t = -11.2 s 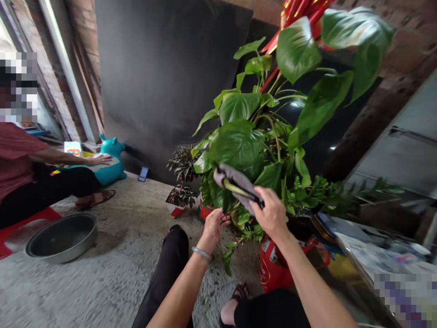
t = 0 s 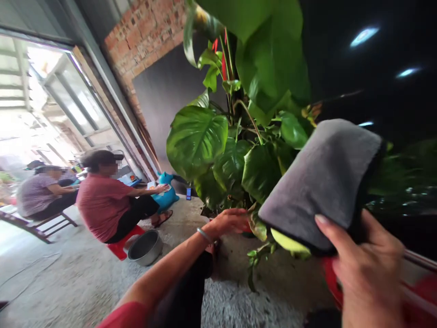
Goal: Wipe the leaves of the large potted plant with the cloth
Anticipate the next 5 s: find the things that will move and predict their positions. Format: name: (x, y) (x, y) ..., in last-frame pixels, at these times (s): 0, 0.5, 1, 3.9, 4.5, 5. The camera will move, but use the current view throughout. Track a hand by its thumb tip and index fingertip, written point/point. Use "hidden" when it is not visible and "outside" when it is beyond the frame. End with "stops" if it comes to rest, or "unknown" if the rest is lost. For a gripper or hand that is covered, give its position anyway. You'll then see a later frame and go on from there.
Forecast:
gray and yellow cloth: (321, 187) (323, 202) (291, 211) (218, 252) (192, 196) (252, 214)
left hand: (245, 220)/(246, 213) (265, 206)/(262, 207) (227, 191)/(227, 186) (201, 205)/(203, 205) unknown
right hand: (310, 216)/(313, 206) (318, 212)/(324, 203) (275, 204)/(296, 197) (221, 265)/(233, 249) (192, 212)/(204, 198) (256, 223)/(269, 214)

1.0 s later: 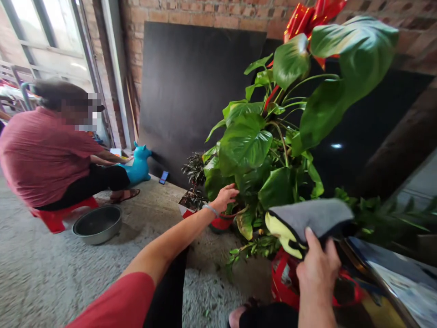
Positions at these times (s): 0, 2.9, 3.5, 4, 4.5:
gray and yellow cloth: (307, 224) (237, 243) (232, 192) (275, 219) (325, 204)
left hand: (238, 193)/(236, 188) (205, 198)/(205, 198) unknown
right hand: (303, 217)/(308, 215) (246, 255)/(251, 243) (240, 208)/(244, 197) (287, 227)/(286, 222) (334, 225)/(339, 215)

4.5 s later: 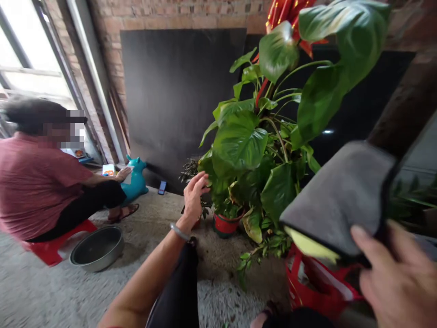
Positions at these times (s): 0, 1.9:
gray and yellow cloth: (340, 202) (215, 223)
right hand: (356, 226)/(357, 212) (224, 222)/(221, 212)

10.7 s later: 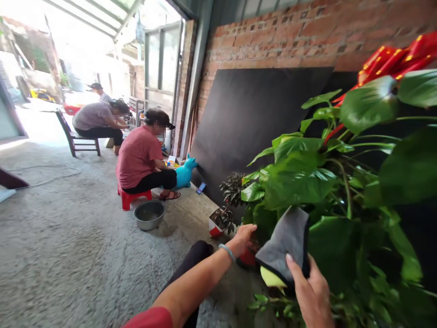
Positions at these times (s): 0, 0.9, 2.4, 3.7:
gray and yellow cloth: (285, 246) (264, 302) (356, 233) outside
left hand: (259, 225)/(258, 230) (250, 226)/(248, 226) (269, 222)/(265, 225) (263, 239)/(258, 235)
right hand: (290, 255)/(292, 250) (277, 295)/(274, 288) (356, 256)/(360, 243) outside

